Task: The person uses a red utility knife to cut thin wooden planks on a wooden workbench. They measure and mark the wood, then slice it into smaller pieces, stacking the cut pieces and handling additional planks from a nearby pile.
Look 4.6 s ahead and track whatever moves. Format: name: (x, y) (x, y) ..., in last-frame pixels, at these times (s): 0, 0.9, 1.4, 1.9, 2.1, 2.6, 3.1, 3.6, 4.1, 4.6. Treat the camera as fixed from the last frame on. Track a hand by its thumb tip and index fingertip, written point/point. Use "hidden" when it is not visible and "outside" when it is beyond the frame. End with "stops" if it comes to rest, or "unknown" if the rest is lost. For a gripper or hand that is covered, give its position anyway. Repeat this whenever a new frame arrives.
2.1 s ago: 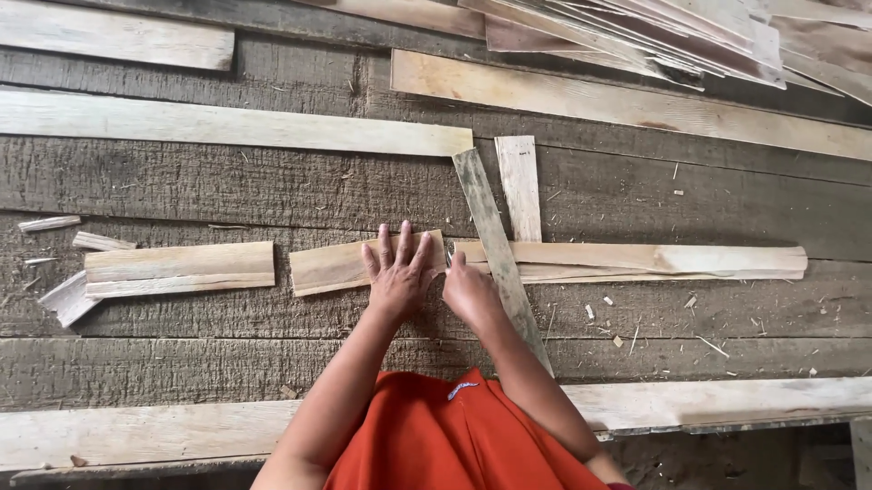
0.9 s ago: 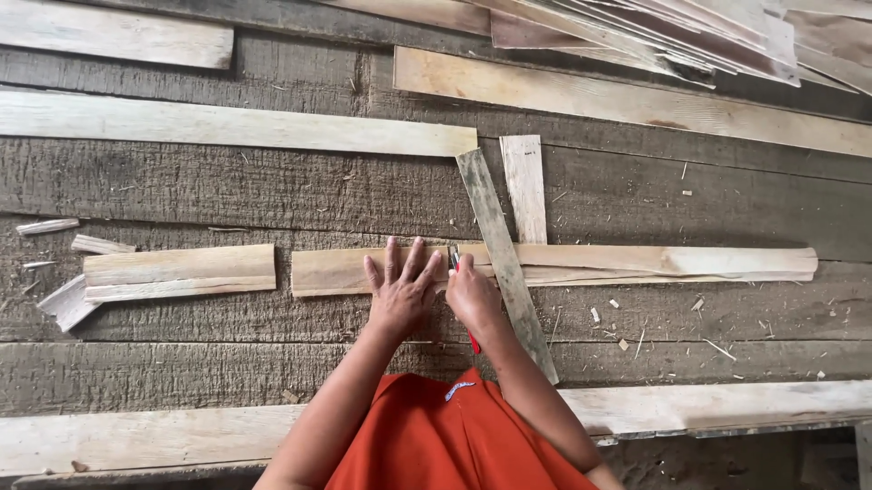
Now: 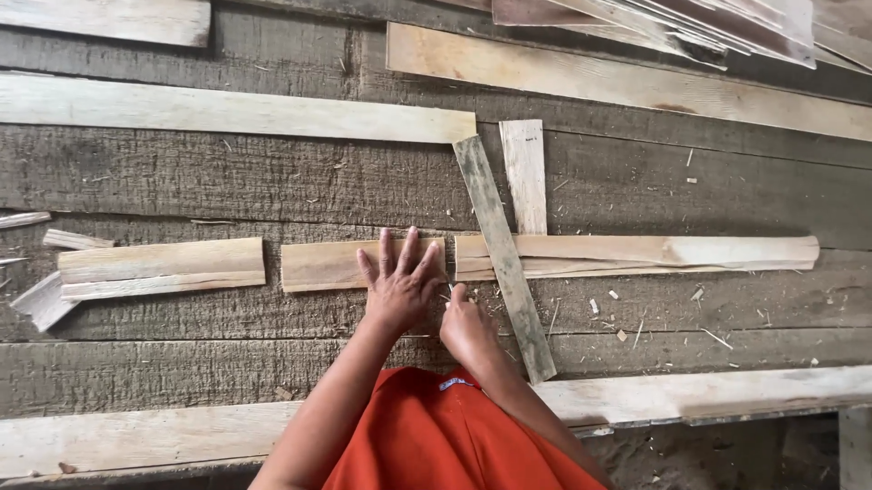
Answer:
red utility knife: (458, 320) (462, 319) (470, 333) (468, 325) stops
short tan veneer piece: (362, 265) (362, 265) (362, 267) (363, 280) (367, 279) (333, 215) (266, 126) (283, 33) (287, 31) (282, 22)
left hand: (438, 284)/(437, 246) (437, 284)/(436, 246) (439, 281)/(430, 241) (413, 270)/(429, 245) (396, 271)/(411, 236) (250, 223)/(252, 207) (187, 138)/(174, 126) (230, 66)/(200, 40) (247, 81)/(216, 32) (242, 68)/(213, 29)
right hand: (448, 309)/(460, 293) (454, 295)/(461, 279) (455, 319)/(464, 308) (451, 293)/(464, 267) (447, 285)/(447, 278) (430, 230)/(434, 218) (369, 154)/(388, 139) (378, 76)/(386, 56) (296, 82)/(290, 43) (289, 68)/(280, 31)

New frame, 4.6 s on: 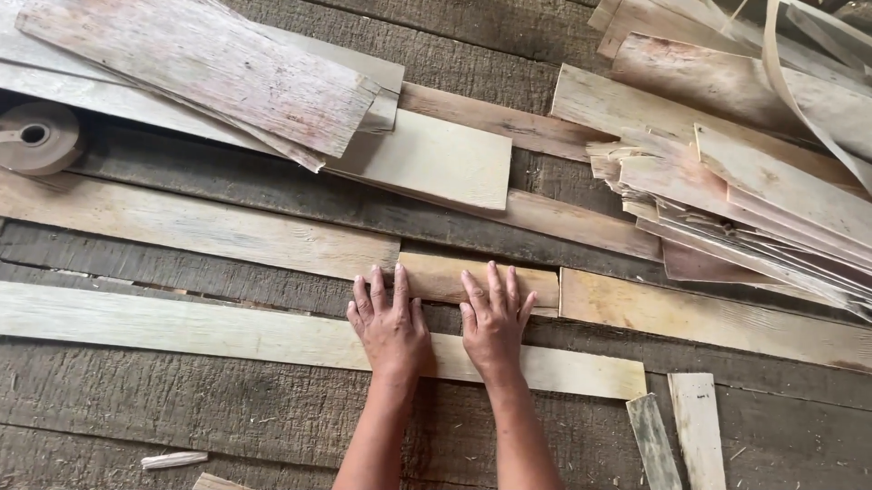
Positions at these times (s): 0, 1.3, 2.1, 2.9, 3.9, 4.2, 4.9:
long pale veneer strip: (307, 340) (307, 340) (307, 340) (307, 340) (281, 371) (300, 421) outside
gray-green stained straightedge slat: (658, 453) (658, 453) (658, 453) (658, 453) (658, 453) (658, 453) outside
left hand: (417, 304)/(400, 269) (433, 292)/(424, 262) (471, 311)/(473, 278) (472, 310)/(473, 275) (417, 437)/(395, 407) (389, 449)/(362, 422) outside
right hand: (460, 305)/(461, 275) (475, 299)/(489, 270) (551, 316)/(560, 289) (539, 314)/(558, 278) (486, 403)/(461, 393) (509, 463)/(500, 469) outside

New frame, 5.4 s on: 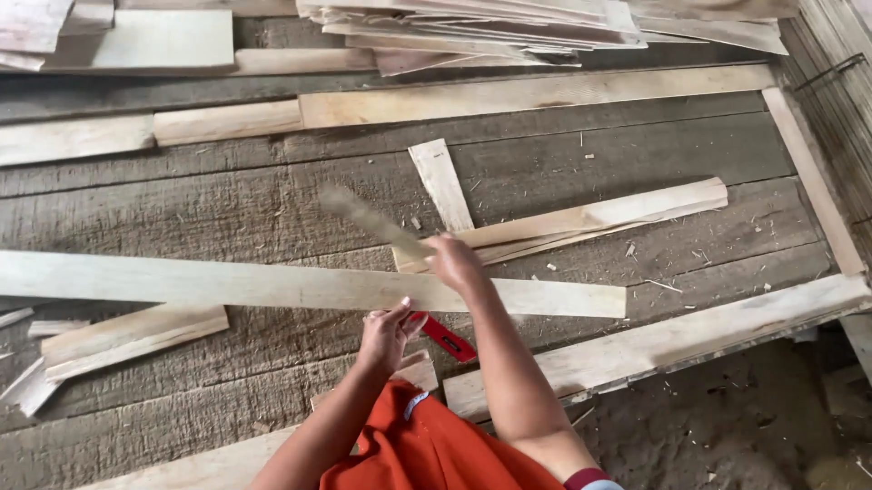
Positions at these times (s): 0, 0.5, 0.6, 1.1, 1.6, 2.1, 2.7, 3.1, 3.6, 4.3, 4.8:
long pale veneer strip: (307, 286) (367, 254) (377, 257) (390, 280) (379, 269) (388, 264) (383, 276) (385, 272) (370, 261) (340, 272) (363, 282)
gray-green stained straightedge slat: (416, 248) (371, 292) stops
long split tan veneer strip: (565, 226) (565, 226) (590, 218) (568, 220) (571, 220) (572, 234) (568, 228) (571, 229) (576, 227) (574, 245) (566, 246)
left hand: (410, 301)/(414, 308) (443, 257)/(447, 267) (461, 261)/(469, 271) (479, 287)/(487, 289) (480, 265)/(488, 271) (473, 286)/(472, 276) (469, 295)/(469, 290) (462, 291)/(470, 290) (458, 286)/(459, 285) (430, 272)/(433, 277) (430, 282)/(431, 290)
right hand: (425, 260)/(421, 250) (498, 229)/(479, 224) (486, 231)/(475, 229) (424, 248)/(414, 255) (421, 258)/(418, 256) (438, 272)/(436, 245) (444, 272)/(438, 260) (440, 280)/(436, 252) (447, 265)/(441, 252) (453, 247)/(438, 244) (448, 259)/(448, 257)

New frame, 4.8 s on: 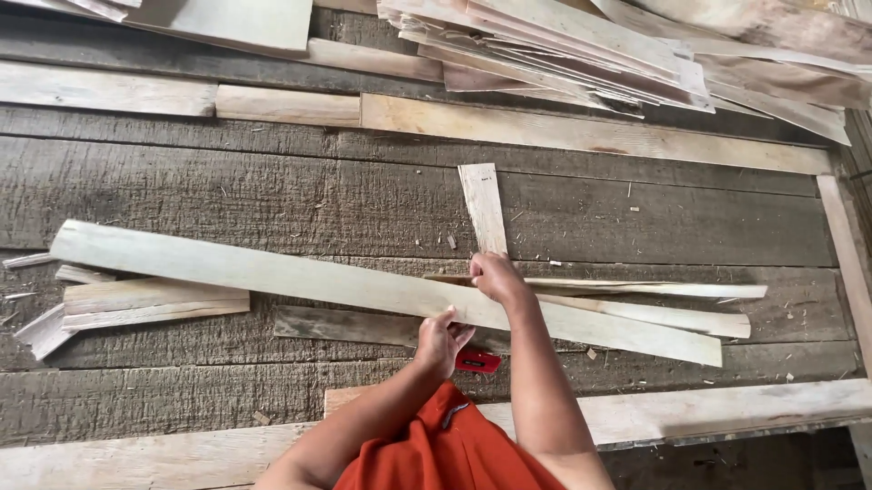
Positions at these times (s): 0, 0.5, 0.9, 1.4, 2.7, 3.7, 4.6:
long pale veneer strip: (386, 291) (362, 273) (336, 258) (274, 257) outside outside outside
long split tan veneer strip: (593, 294) (556, 295) (509, 290) (427, 279) (259, 169) (274, 26) (237, 21)
left hand: (453, 305)/(451, 312) (451, 291)/(445, 285) (416, 273)/(421, 274) (357, 256)/(355, 241) (71, 128)/(99, 131) (174, 30)/(137, 33) (221, 181)/(231, 174)
right hand: (475, 285)/(475, 282) (435, 266)/(424, 262) (433, 287)/(428, 265) (409, 310)/(396, 256) (199, 163)/(212, 159) (210, 6)/(216, 24) (228, 164)/(225, 162)

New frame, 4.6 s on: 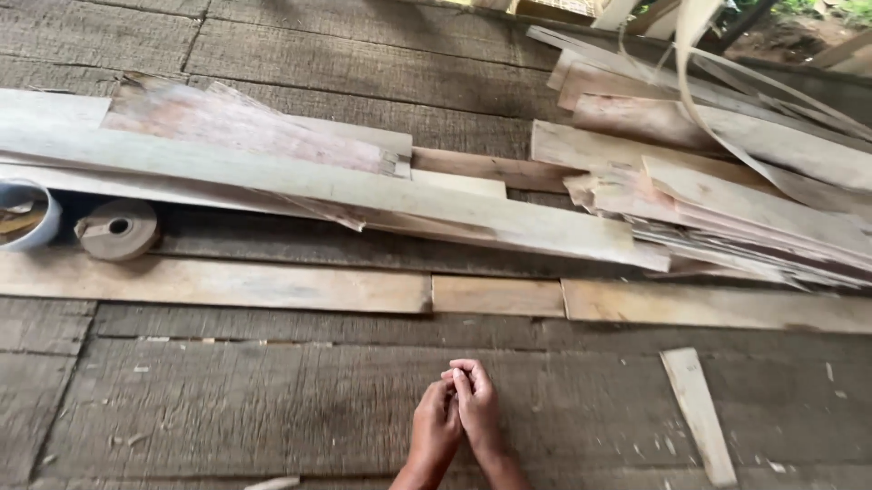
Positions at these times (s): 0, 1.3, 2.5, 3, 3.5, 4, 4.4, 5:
left hand: (458, 395)/(460, 382) outside outside outside outside outside outside outside
right hand: (459, 372)/(453, 368) outside outside outside outside outside outside outside

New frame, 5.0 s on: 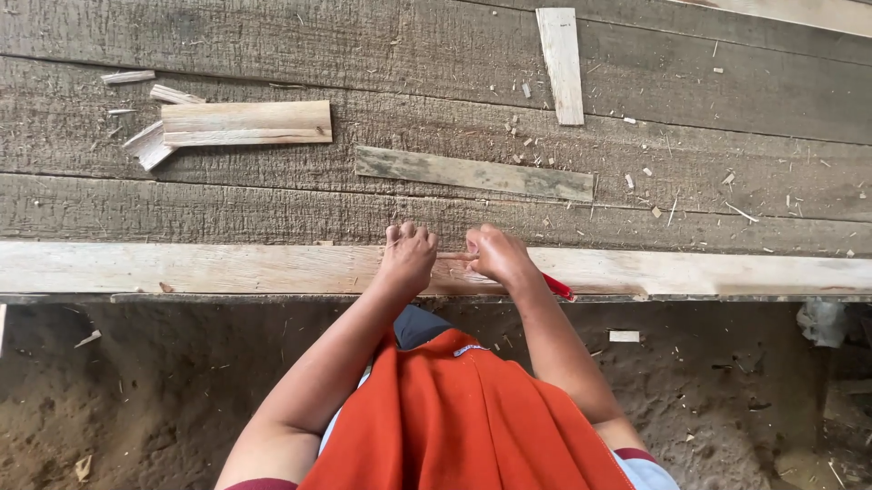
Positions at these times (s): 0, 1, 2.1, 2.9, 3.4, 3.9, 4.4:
red utility knife: (550, 283) (571, 292) (463, 142) (508, 118) stops
tapered pale veneer piece with dark mark: (561, 65) (561, 65) (566, 65) (436, 64) (253, 118) (231, 120) (182, 176)
short cracked tan-and-white veneer piece: (247, 122) (247, 122) (247, 122) (247, 122) (247, 122) (223, 135) (173, 189)
left hand: (418, 265)/(427, 251) (444, 262)/(448, 252) (474, 152)/(465, 146) (435, 112)/(434, 105) (303, 166)/(292, 165) (227, 128)/(230, 153) (169, 161)/(195, 183)
right hand: (471, 270)/(473, 257) (502, 267)/(504, 255) (535, 120)/(548, 106) (450, 96)/(459, 93) (306, 141)/(306, 108) (252, 145)/(252, 130) (169, 159)/(143, 112)

